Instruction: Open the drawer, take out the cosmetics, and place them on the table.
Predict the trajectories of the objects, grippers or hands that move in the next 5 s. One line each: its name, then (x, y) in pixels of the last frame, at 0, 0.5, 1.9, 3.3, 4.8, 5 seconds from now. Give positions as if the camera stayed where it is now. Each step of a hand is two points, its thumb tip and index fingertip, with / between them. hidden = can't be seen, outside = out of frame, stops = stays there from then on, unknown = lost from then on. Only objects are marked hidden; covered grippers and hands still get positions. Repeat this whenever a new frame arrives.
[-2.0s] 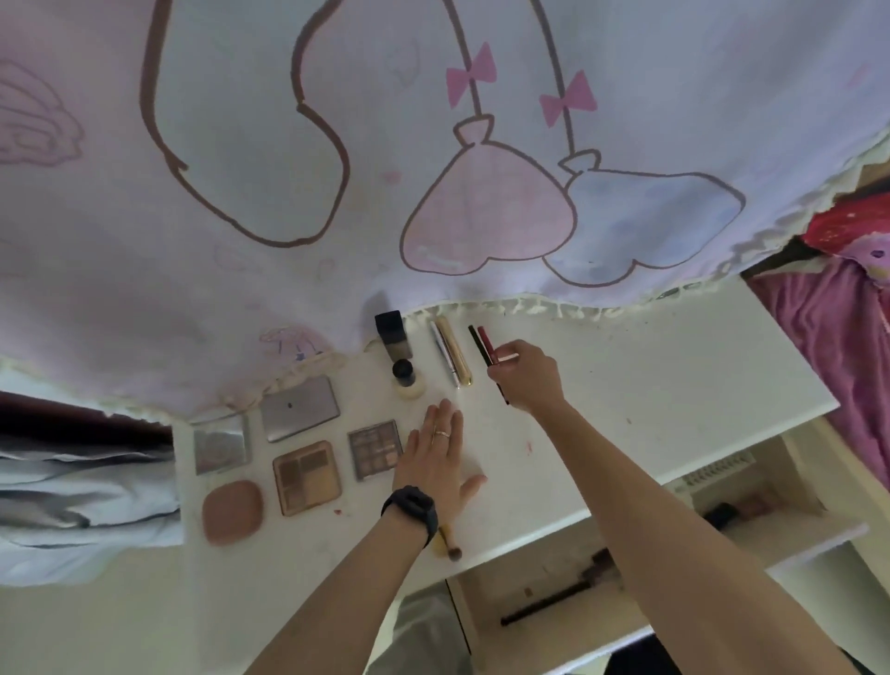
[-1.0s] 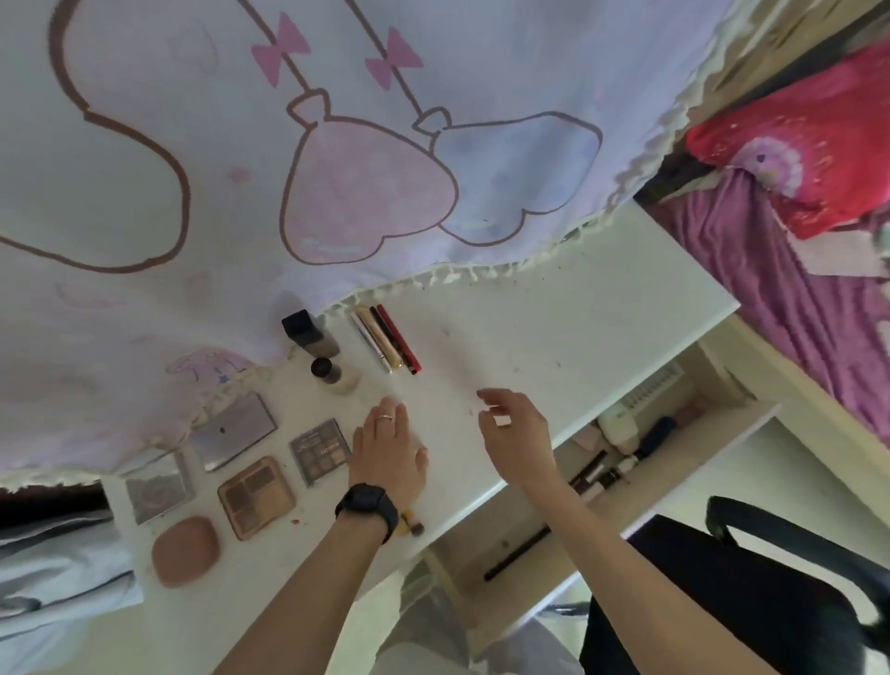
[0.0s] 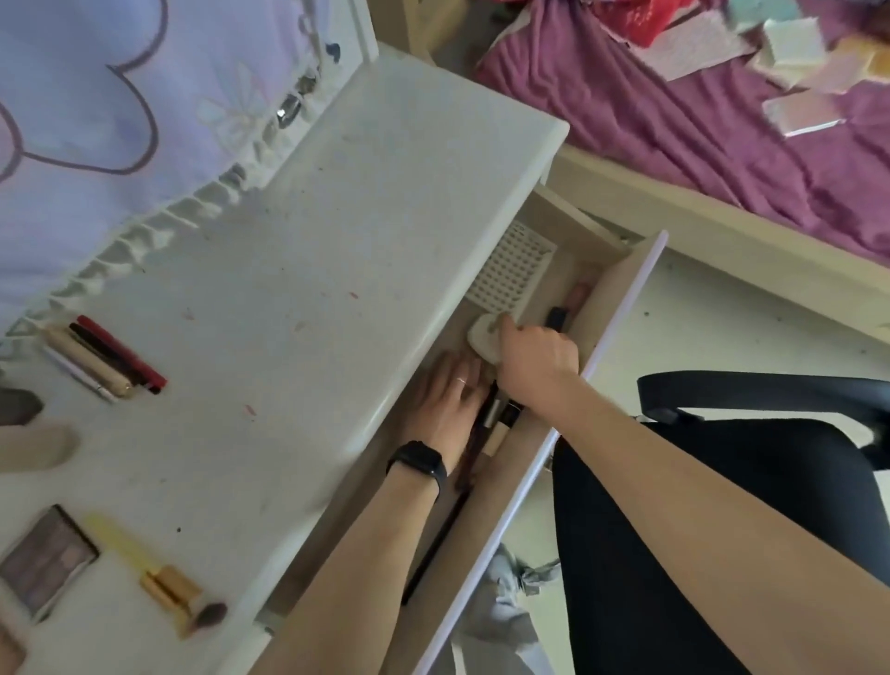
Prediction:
white oval bottle with shiny cap: (487, 337) (486, 333) outside outside (32, 476) (32, 476)
left hand: (450, 425)/(469, 383) (433, 460)/(458, 451) outside outside outside/(69, 621) (97, 648)/(85, 576)
right hand: (514, 365)/(507, 322) (494, 361)/(512, 329) outside outside (110, 493)/(109, 430) (255, 580)/(261, 529)

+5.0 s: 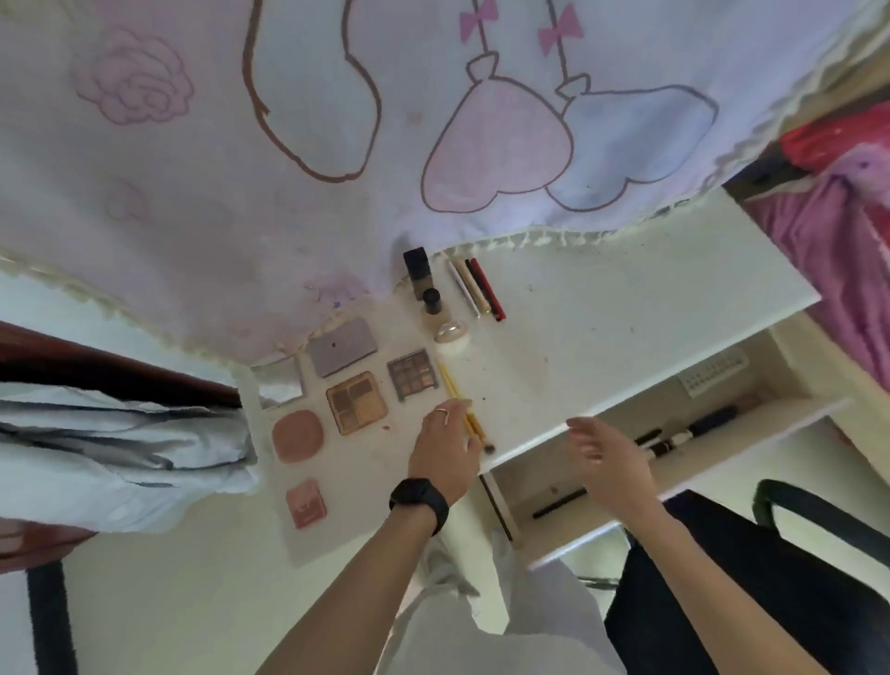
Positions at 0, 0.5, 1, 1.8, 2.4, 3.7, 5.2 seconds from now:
slim black and brown makeup tubes: (647, 438) (647, 438) (647, 438) (614, 445) (624, 458) (485, 418) (491, 287)
beige concealer tube with black cap: (661, 448) (661, 448) (661, 448) (637, 462) (666, 443) (502, 400) (502, 272)
left hand: (474, 431)/(468, 396) (625, 488)/(629, 460) (623, 457)/(619, 444) (603, 457)/(596, 446) (635, 470)/(635, 469) (496, 429)/(479, 411) (430, 395)/(408, 356)
right hand: (566, 445)/(566, 425) (682, 505)/(680, 487) (678, 451)/(670, 440) (666, 461)/(641, 433) (680, 452)/(685, 451) (485, 412)/(482, 409) (496, 279)/(507, 263)

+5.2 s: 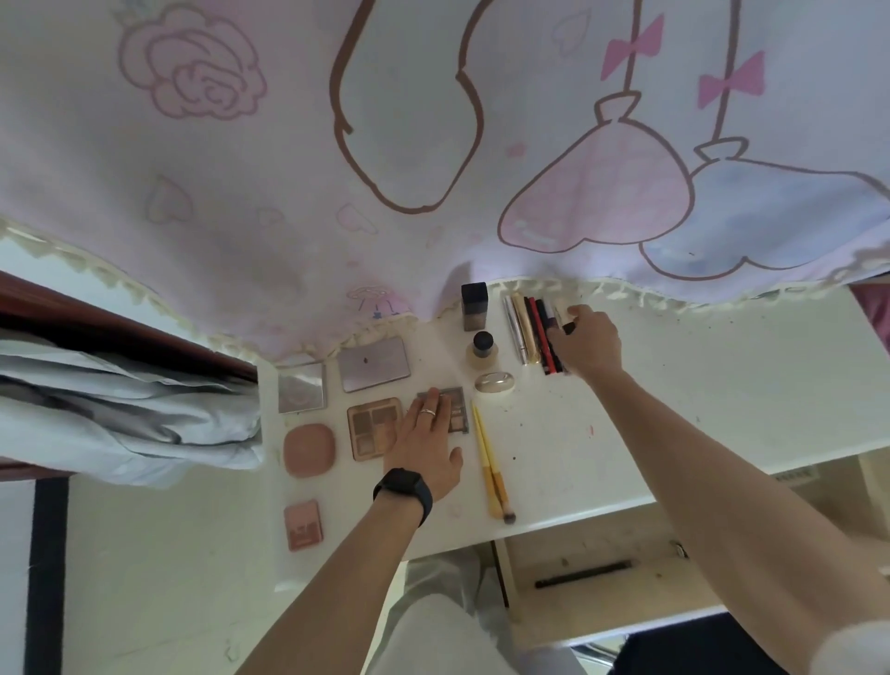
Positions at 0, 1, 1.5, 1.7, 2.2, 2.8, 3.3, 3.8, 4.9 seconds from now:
long black eyebrow pencil: (583, 573) (583, 573) (587, 565) (588, 571) (608, 559) (621, 456) (589, 348) (584, 336) (584, 336)
small white tube with black cap: (703, 550) (703, 550) (700, 547) (699, 546) (696, 543) (665, 519) (615, 387) (601, 327) (581, 309)
left hand: (457, 444)/(443, 392) (625, 582)/(624, 565) (593, 578)/(590, 568) (596, 573)/(586, 571) (641, 557)/(635, 559) (624, 458)/(620, 454) (558, 364)/(568, 329) (551, 359)/(575, 315) (603, 373)/(612, 336)
right hand: (557, 329)/(572, 311) (673, 617)/(668, 590) (697, 571)/(685, 543) (697, 565)/(682, 528) (697, 548)/(689, 547) (649, 521)/(645, 515) (614, 388)/(611, 379) (603, 341)/(615, 315) (657, 408)/(653, 382)

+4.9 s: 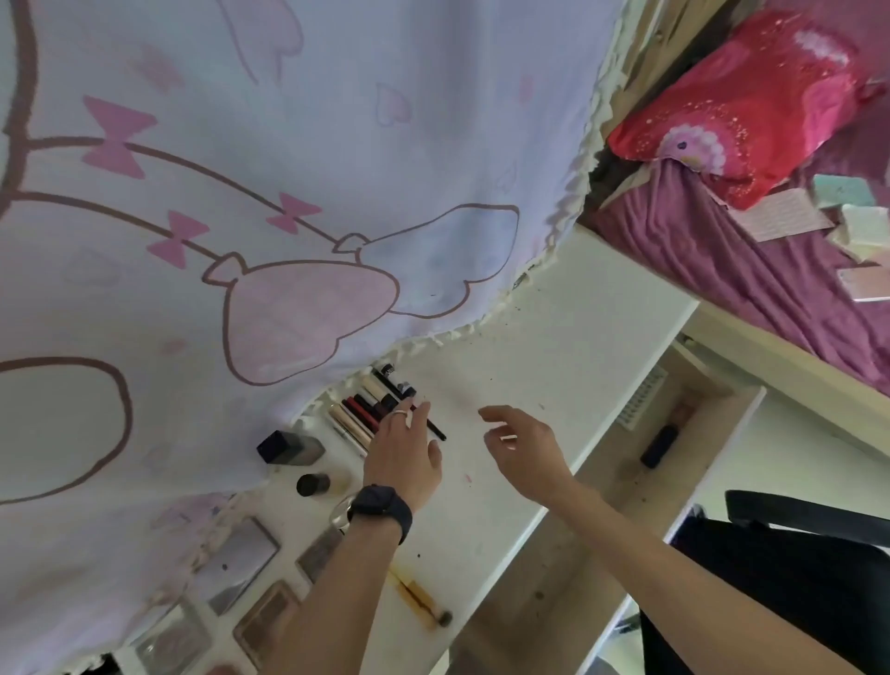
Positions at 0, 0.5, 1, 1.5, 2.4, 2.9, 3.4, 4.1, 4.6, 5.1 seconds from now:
navy blue lipstick tube: (659, 445) (659, 445) (661, 447) (657, 456) (590, 488) (452, 393) (440, 382) (415, 372) (411, 379) (411, 379)
dusty pink lip tint tube: (681, 415) (681, 415) hidden hidden (662, 479) (545, 413) (462, 365) (426, 360) (419, 363) (423, 369)
left hand: (435, 432)/(425, 393) (627, 522)/(622, 490) (659, 467)/(653, 452) (658, 467)/(652, 479) (608, 504)/(597, 499) (468, 397)/(469, 426) (432, 403)/(410, 375) (420, 411)/(391, 372) (417, 411)/(387, 371) (490, 403)/(473, 358)
right hand: (493, 433)/(478, 411) (671, 540)/(657, 519) (701, 434)/(687, 422) (684, 428)/(669, 399) (638, 480)/(638, 469) (525, 417)/(538, 416) (463, 370)/(467, 358) (438, 392)/(426, 372) (439, 385)/(419, 368) (557, 402)/(542, 375)

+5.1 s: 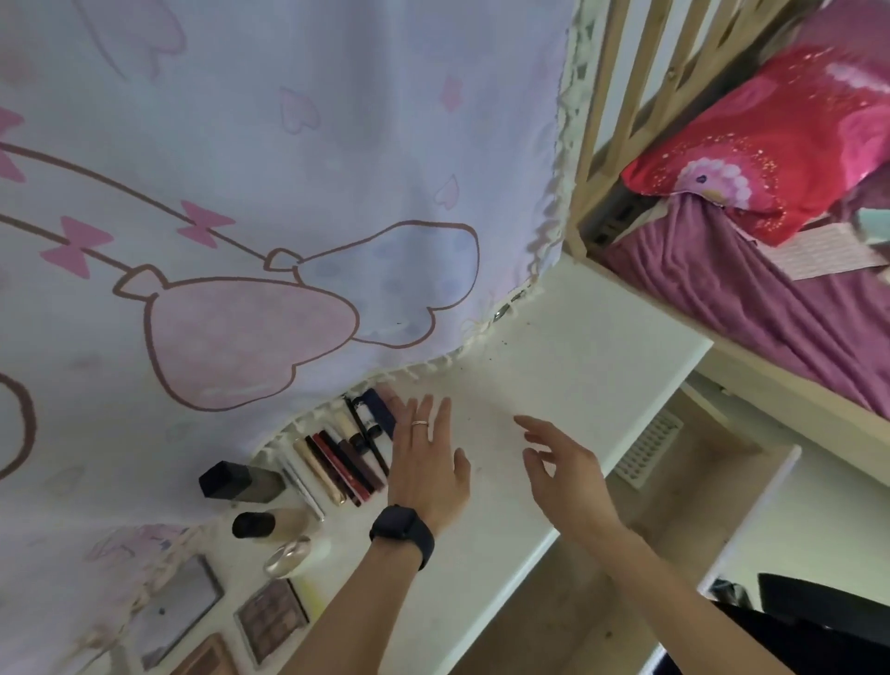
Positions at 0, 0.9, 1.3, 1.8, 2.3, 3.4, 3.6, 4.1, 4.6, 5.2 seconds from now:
clear false eyelash box: (648, 448) (648, 448) (655, 439) (736, 463) (592, 335) (545, 313) stops
wooden drawer with lilac front: (640, 557) (640, 557) (640, 557) (640, 557) (640, 557) (640, 557) (640, 557) (640, 557) (607, 608) (588, 586)
left hand: (459, 445)/(443, 394) (570, 443)/(557, 391) (568, 441)/(557, 393) (567, 440)/(555, 392) (563, 434)/(539, 385) (562, 434)/(539, 385) (562, 434)/(541, 384) (572, 468)/(545, 406) (539, 540)/(538, 486) (540, 542)/(537, 484)
right hand: (532, 448)/(516, 417) (616, 440)/(669, 466) (629, 450)/(631, 456) (742, 488)/(746, 491) (588, 349)/(620, 359) (538, 342)/(563, 316) (567, 335)/(573, 315) (734, 579)/(742, 556) (672, 628)/(635, 609) (635, 579)/(611, 564)

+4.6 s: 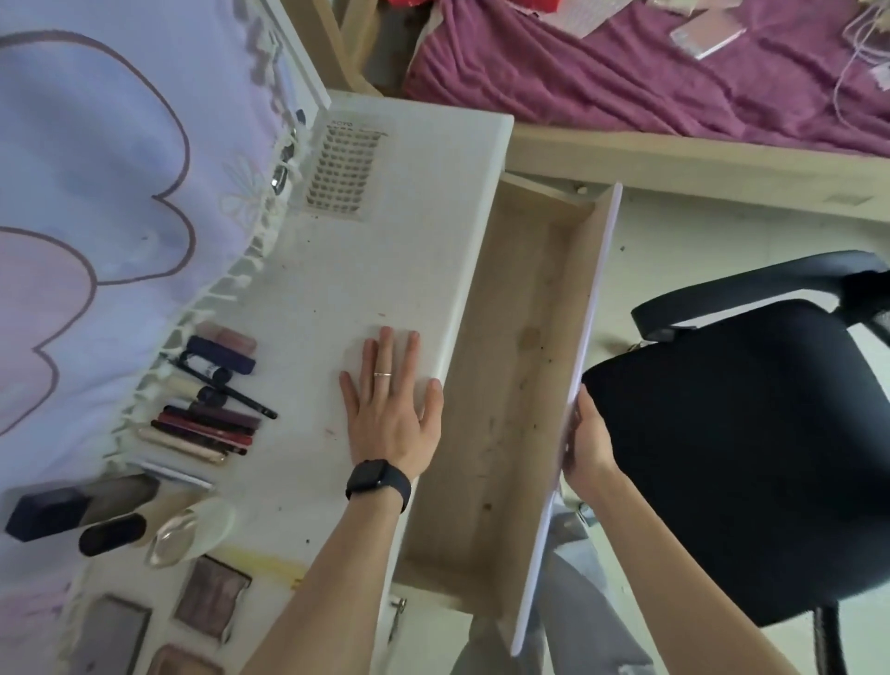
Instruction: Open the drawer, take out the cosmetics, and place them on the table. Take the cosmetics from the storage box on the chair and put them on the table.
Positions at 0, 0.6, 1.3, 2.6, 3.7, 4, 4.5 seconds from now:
wooden drawer with lilac front: (515, 404) (489, 394) (456, 366) hidden hidden hidden hidden
left hand: (429, 381)/(409, 335) (430, 382)/(407, 333) (459, 396)/(407, 331) unknown
right hand: (575, 389)/(542, 392) (529, 366)/(510, 368) (459, 361)/(465, 347) unknown

